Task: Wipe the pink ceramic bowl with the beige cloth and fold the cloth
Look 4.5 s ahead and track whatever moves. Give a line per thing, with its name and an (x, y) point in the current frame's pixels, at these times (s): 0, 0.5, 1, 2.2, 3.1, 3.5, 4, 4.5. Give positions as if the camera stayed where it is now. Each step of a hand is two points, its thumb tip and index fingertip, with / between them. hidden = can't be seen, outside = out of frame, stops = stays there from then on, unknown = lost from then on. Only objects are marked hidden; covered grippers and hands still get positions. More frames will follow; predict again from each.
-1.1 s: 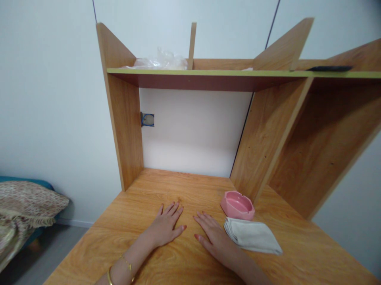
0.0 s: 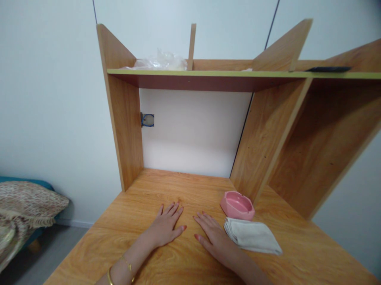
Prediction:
pink ceramic bowl: (238, 206) (238, 206) (238, 206) (238, 206) (238, 206) (236, 207) (237, 206) (192, 192)

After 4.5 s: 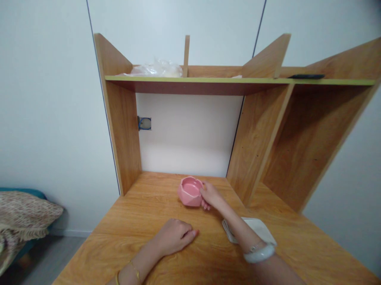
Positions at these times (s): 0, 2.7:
pink ceramic bowl: (191, 192) (145, 195)
right hand: (200, 190)/(195, 187) (283, 247)/(264, 233)

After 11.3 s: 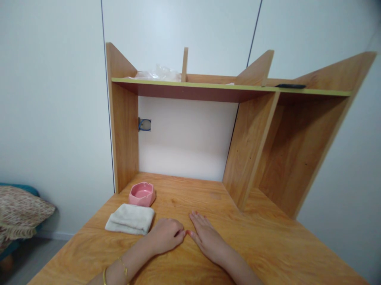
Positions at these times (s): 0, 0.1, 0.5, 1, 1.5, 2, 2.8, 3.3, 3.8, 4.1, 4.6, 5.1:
left hand: (185, 232)/(179, 241) (185, 233)/(179, 241) (186, 234)/(180, 241) (186, 233)/(180, 242) (186, 234)/(179, 242) (187, 234)/(180, 242) (187, 233)/(180, 242) (186, 234)/(180, 241) (187, 234)/(180, 241) (187, 233)/(180, 241) (180, 213)/(182, 208) (151, 192)/(140, 177)

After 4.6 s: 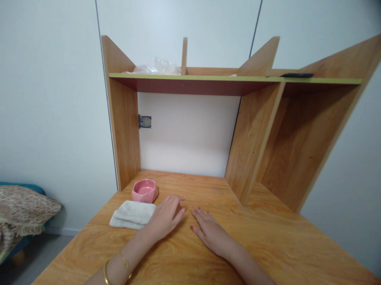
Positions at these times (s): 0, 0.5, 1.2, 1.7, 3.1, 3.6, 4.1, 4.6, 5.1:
pink ceramic bowl: (145, 191) (145, 191) (147, 191) (149, 187) hidden (174, 201) (172, 206) (171, 201) (173, 201)
beige cloth: (133, 215) (133, 215) (133, 215) (133, 215) (133, 215) (142, 187) (148, 167) (205, 190) (201, 201)
left hand: (183, 209)/(184, 204) (153, 189)/(141, 175) (153, 193)/(141, 185) (156, 191)/(146, 178) unknown
right hand: (191, 227)/(192, 213) (191, 227)/(192, 213) (192, 227)/(192, 214) (178, 232)/(178, 215) (146, 202)/(146, 201) unknown

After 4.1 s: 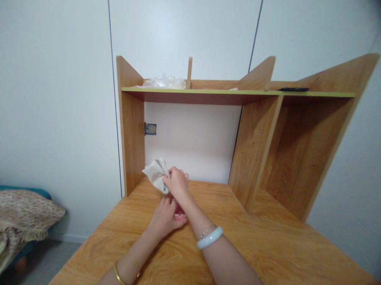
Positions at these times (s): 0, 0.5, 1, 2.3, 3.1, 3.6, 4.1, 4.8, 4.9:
pink ceramic bowl: (179, 213) (178, 207) (179, 208) (192, 215) (192, 207) (192, 203) (192, 211) (190, 208) (190, 205)
beige cloth: (158, 175) (210, 197) (206, 208) (195, 210) (201, 212) (199, 214) (201, 220) (199, 218) (199, 216)
left hand: (183, 217)/(181, 198) (183, 219)/(177, 197) (183, 221)/(177, 194) (194, 233)/(197, 202) unknown
right hand: (165, 177)/(167, 175) (220, 200)/(219, 198) (213, 203)/(214, 204) (194, 210)/(204, 194) (203, 208)/(209, 195) (197, 206)/(205, 196) (200, 207)/(208, 195) (201, 209)/(203, 196) (202, 209)/(204, 197)

